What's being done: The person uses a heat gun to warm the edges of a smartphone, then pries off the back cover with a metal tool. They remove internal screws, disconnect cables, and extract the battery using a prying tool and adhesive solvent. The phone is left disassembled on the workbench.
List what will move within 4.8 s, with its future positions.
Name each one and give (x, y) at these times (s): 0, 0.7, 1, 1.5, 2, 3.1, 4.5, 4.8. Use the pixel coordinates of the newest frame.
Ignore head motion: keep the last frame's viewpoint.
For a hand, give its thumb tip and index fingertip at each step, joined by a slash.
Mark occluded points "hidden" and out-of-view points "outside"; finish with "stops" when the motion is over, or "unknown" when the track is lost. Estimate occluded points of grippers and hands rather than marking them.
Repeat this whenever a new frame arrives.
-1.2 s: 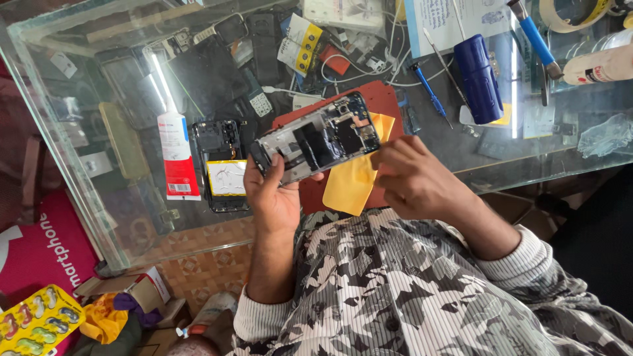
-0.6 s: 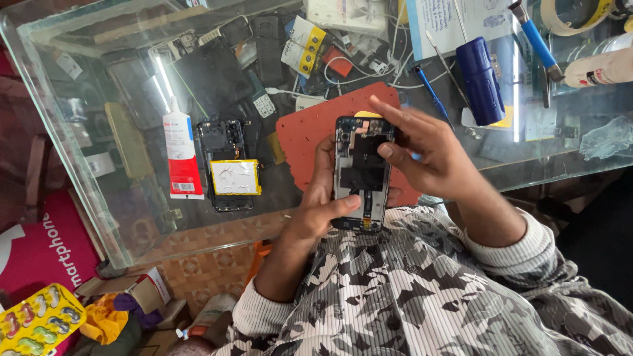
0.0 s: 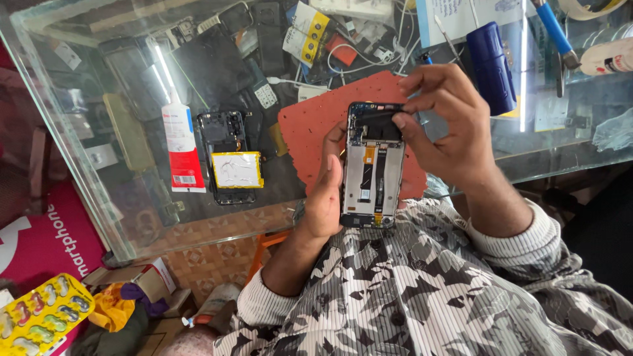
opened smartphone with exposed internals: (373, 165) (386, 164) (386, 159) (364, 160) (346, 141) (352, 152) (370, 161) (373, 161)
left hand: (328, 155)/(357, 118) (321, 153)/(364, 113) (322, 157)/(366, 119) (339, 148)/(349, 130) (320, 117)/(334, 90) (335, 142)/(356, 117) (321, 144)/(359, 126) (319, 147)/(356, 127)
right hand: (399, 116)/(410, 110) (416, 99)/(420, 91) (419, 94)/(421, 88) (411, 113)/(413, 97) (377, 190)/(393, 128) (391, 155)/(381, 136) (376, 154)/(377, 145) (377, 156)/(385, 143)

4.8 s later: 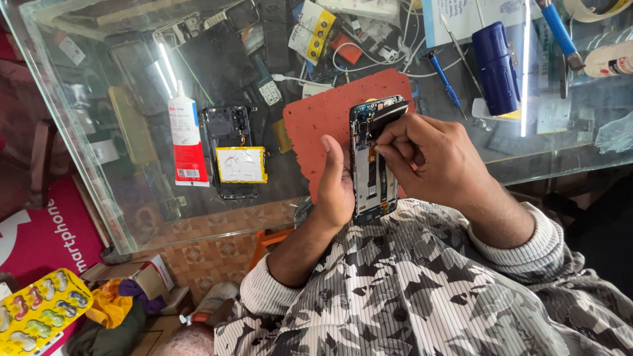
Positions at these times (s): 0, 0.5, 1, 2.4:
opened smartphone with exposed internals: (376, 159) (376, 159) (373, 162) (360, 143)
left hand: (323, 144)/(360, 125) (327, 140)/(384, 140) (321, 139)/(372, 134) (316, 116)/(383, 106)
right hand: (381, 154)/(390, 141) (388, 153)/(401, 144) (404, 171)/(385, 154) (465, 106)/(460, 104)

